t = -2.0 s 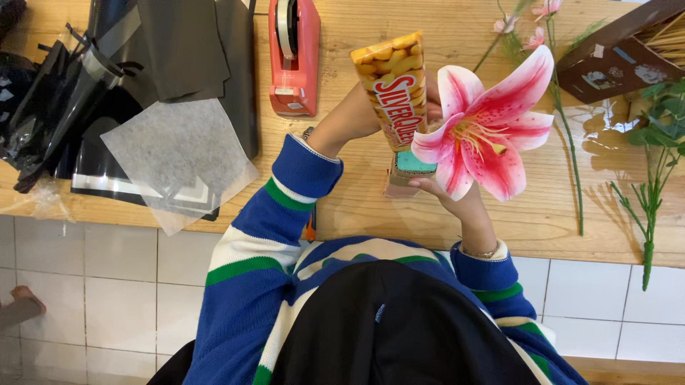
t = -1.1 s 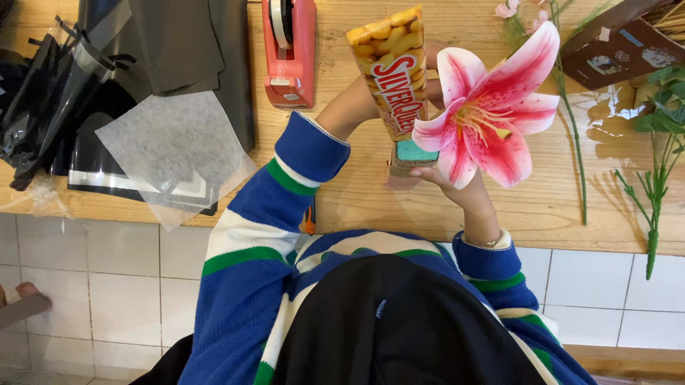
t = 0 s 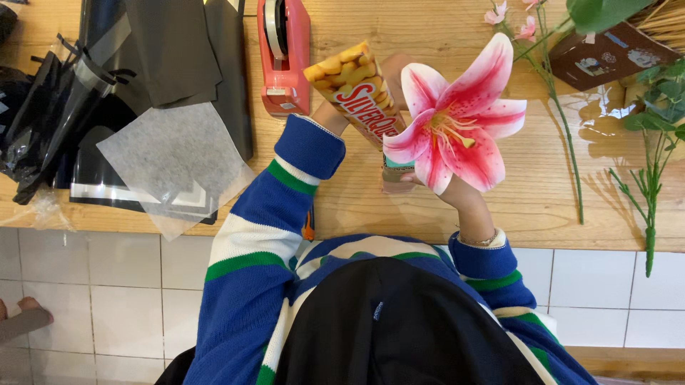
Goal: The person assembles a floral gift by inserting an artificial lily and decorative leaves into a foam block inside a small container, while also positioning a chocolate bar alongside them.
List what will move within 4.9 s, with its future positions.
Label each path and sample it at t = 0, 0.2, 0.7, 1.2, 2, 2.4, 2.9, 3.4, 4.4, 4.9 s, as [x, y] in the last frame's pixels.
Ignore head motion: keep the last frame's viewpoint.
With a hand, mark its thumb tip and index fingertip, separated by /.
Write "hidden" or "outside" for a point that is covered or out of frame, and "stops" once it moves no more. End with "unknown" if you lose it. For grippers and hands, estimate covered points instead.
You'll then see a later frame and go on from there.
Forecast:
foam block in pink and brown holder: [398, 174] [396, 172] [394, 156] [389, 164] [388, 165] [388, 163] [390, 163] [390, 163] [398, 174] [397, 179]
pink artificial lily: [455, 123] [450, 116] [465, 114] [457, 134] [452, 131] [453, 121] [459, 122] [463, 125] [442, 35] [420, 57]
SilverQueen chocolate bar: [355, 96] [348, 84] [377, 69] [371, 96] [360, 96] [361, 88] [369, 87] [375, 93] [394, 54] [385, 64]
green leaf sprig on a skewer: [599, 15] [599, 15] [599, 15] [618, 37] [655, 71] [626, 57] [614, 41] [601, 49] [602, 72] [455, 74]
left hand: [341, 61]/[355, 69] [336, 57]/[329, 56] [405, 177]/[393, 130] [407, 183]/[391, 139] [405, 181]/[385, 133] [407, 180]/[386, 136] [406, 180]/[387, 137] [407, 180]/[388, 141] [414, 157]/[393, 137] [410, 149]/[388, 144]
right hand: [404, 153]/[427, 104] [406, 144]/[428, 102] [410, 128]/[424, 102] [562, 68]/[557, 43] [627, 77]/[635, 66] [598, 71]/[600, 69] [580, 59]/[584, 50] [532, 74]/[548, 76] [588, 71]/[600, 69] [426, 136]/[428, 132]

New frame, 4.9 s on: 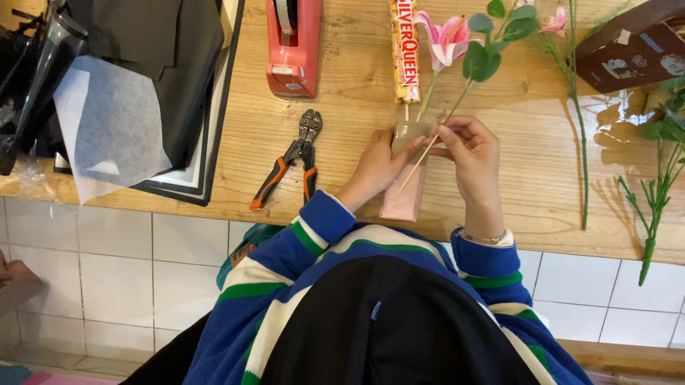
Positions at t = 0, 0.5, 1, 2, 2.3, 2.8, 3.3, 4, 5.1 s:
green leaf sprig on a skewer: [482, 62] [470, 48] [443, 40] [450, 43] [444, 45] [443, 50] [440, 52] [443, 55] [563, 48]
orange and black cutters: [296, 155] [296, 155] [298, 165] [325, 170] [323, 168] [322, 166] [321, 164] [324, 160] [299, 146]
left hand: [423, 140]/[399, 132] [337, 176]/[292, 131] [312, 191]/[278, 154] [321, 217]/[298, 160] [317, 213]/[297, 160] [313, 212]/[297, 158] [308, 208]/[296, 159] [311, 197]/[299, 158] [425, 170]/[381, 119]
right hand: [442, 128]/[444, 123] [427, 112]/[430, 108] [401, 97]/[404, 94] [404, 96]/[408, 95] [398, 99]/[401, 97] [397, 101]/[401, 100] [394, 102]/[398, 101] [393, 102]/[396, 101] [488, 104]/[491, 100]

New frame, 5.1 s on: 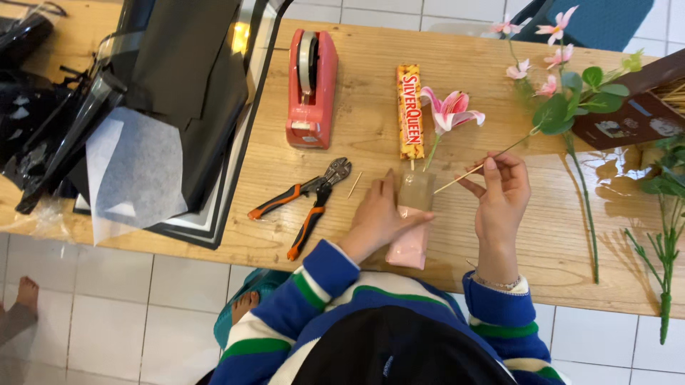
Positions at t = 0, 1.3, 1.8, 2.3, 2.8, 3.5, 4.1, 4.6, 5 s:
foam block in pink and brown holder: [412, 219] [415, 200] [414, 206] [412, 211] [408, 211] [413, 212] [408, 211] [412, 214] [412, 222]
pink artificial lily: [451, 110] [483, 160] [486, 171] [484, 177] [477, 175] [478, 180] [474, 180] [483, 185] [476, 103]
SilverQueen chocolate bar: [410, 111] [398, 115] [407, 121] [403, 128] [384, 128] [385, 131] [374, 134] [378, 135] [409, 95]
green leaf sprig on a skewer: [557, 113] [608, 65] [598, 73] [587, 82] [592, 103] [592, 101] [600, 108] [644, 93] [644, 93]
left hand: [434, 220]/[390, 170] [430, 223]/[396, 176] [428, 226]/[396, 176] [426, 225]/[396, 177] [427, 224]/[391, 178] [426, 224]/[392, 177] stops
right hand: [492, 160]/[494, 156] [479, 167]/[520, 147] [471, 171]/[506, 149] [468, 173]/[501, 151] [462, 174]/[494, 153] [474, 176]/[508, 154] [477, 170]/[509, 149] [501, 164]/[534, 142] [533, 163]/[542, 146]

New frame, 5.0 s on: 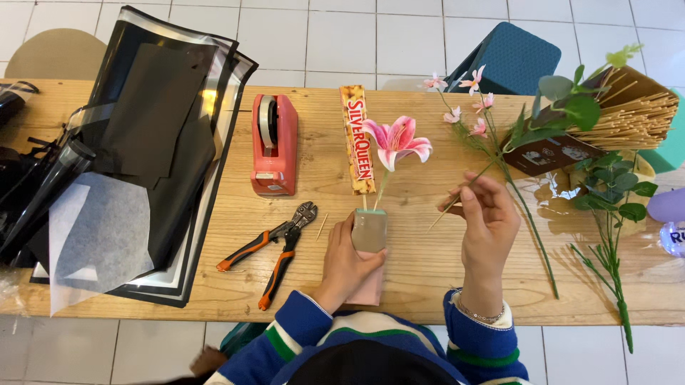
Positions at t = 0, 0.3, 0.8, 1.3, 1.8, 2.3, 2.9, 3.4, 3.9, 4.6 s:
foam block in pink and brown holder: [367, 251] [365, 257] [357, 265] [357, 265] [357, 265] [357, 265] [357, 265] [357, 265] [357, 265] [360, 257]
pink artificial lily: [396, 142] [388, 152] [364, 148] [364, 148] [364, 148] [364, 148] [364, 148] [364, 148] [364, 148] [380, 151]
SilverQueen chocolate bar: [358, 140] [357, 154] [350, 157] [350, 157] [350, 157] [350, 157] [350, 157] [350, 157] [350, 157] [360, 151]
green leaf sprig on a skewer: [535, 126] [500, 131] [460, 140] [391, 178] [393, 188] [427, 154] [392, 179] [389, 187] [409, 172] [423, 170]
left hand: [385, 256]/[353, 212] [385, 256]/[352, 218] [376, 230]/[339, 190] [387, 218]/[385, 207] [380, 217]/[383, 210] [367, 214]/[345, 202] [382, 214]/[383, 203] [379, 216]/[381, 206] [370, 203]/[371, 190] [379, 236]/[351, 214]
right hand: [466, 189]/[471, 175] [449, 197]/[446, 191] [425, 217]/[419, 208] [385, 241]/[379, 234] [382, 242]/[374, 237] [398, 230]/[396, 212] [380, 253]/[376, 237] [379, 254]/[375, 238] [385, 246]/[382, 230] [397, 232]/[398, 217]

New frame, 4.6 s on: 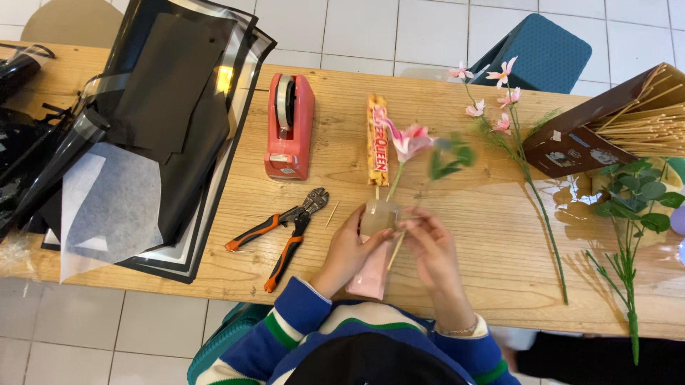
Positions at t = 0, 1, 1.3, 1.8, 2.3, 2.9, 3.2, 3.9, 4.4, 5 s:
foam block in pink and brown holder: [374, 248] [379, 227] stops
pink artificial lily: [408, 140] [433, 186] [433, 188] [427, 186] [430, 195] [429, 193] [430, 196] [433, 180] [435, 185] [435, 186]
SilverQueen chocolate bar: [378, 140] [354, 147] [355, 148] [346, 148] [351, 157] [349, 156] [350, 157] [360, 140] [364, 147] [364, 149]
green leaf sprig on a skewer: [442, 164] [526, 108] [519, 103] [517, 115] [514, 131] [506, 147] [511, 160] [511, 131] [514, 139] [515, 142]
left hand: [391, 228]/[363, 204] [391, 243]/[368, 198] [392, 245]/[369, 198] [390, 244]/[366, 198] [391, 246]/[369, 202] [395, 245]/[369, 199] [390, 247]/[368, 203] [372, 227]/[364, 192] [379, 203]/[377, 201] [380, 203]/[376, 204]
right hand: [410, 226]/[412, 210] [437, 185]/[459, 168] [442, 190]/[456, 175] [445, 197]/[455, 180] [441, 207]/[449, 189] [433, 220]/[440, 204] [391, 222]/[406, 199] [372, 235]/[398, 204] [375, 236]/[405, 202] [377, 234]/[405, 206]

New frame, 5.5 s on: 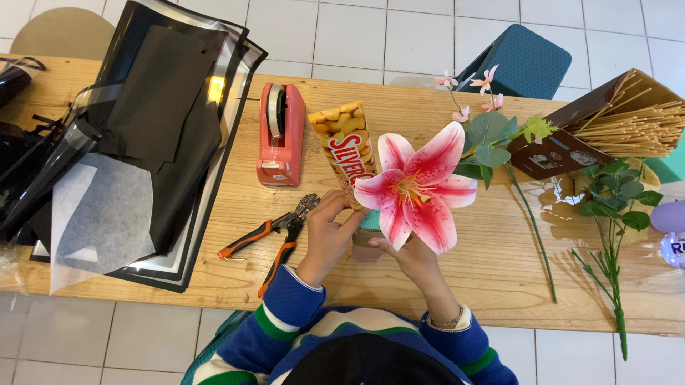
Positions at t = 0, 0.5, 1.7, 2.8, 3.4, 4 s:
foam block in pink and brown holder: [368, 235] [367, 234] [368, 231] [406, 254] [415, 262] [409, 268]
pink artificial lily: [416, 188] [416, 187] [416, 176] [379, 144] [399, 156] [399, 156]
SilverQueen chocolate bar: [345, 152] [342, 151] [346, 137] [339, 148] [365, 162] [365, 162]
green leaf sprig on a skewer: [491, 142] [490, 140] [488, 129] [407, 116] [419, 144] [419, 144]
bunch of artificial green leaves: [612, 221] [612, 221] [612, 221] [612, 221] [612, 221] [632, 217]
left hand: [369, 207]/[363, 208] [364, 205]/[360, 208] [366, 200]/[362, 199] [402, 249]/[377, 214] [399, 242]/[384, 222] [383, 232]/[373, 218]
right hand: [371, 242]/[390, 215] [370, 240]/[391, 210] [369, 240]/[385, 214] [390, 231]/[397, 208] [642, 254]/[647, 251] [637, 246]/[636, 247]

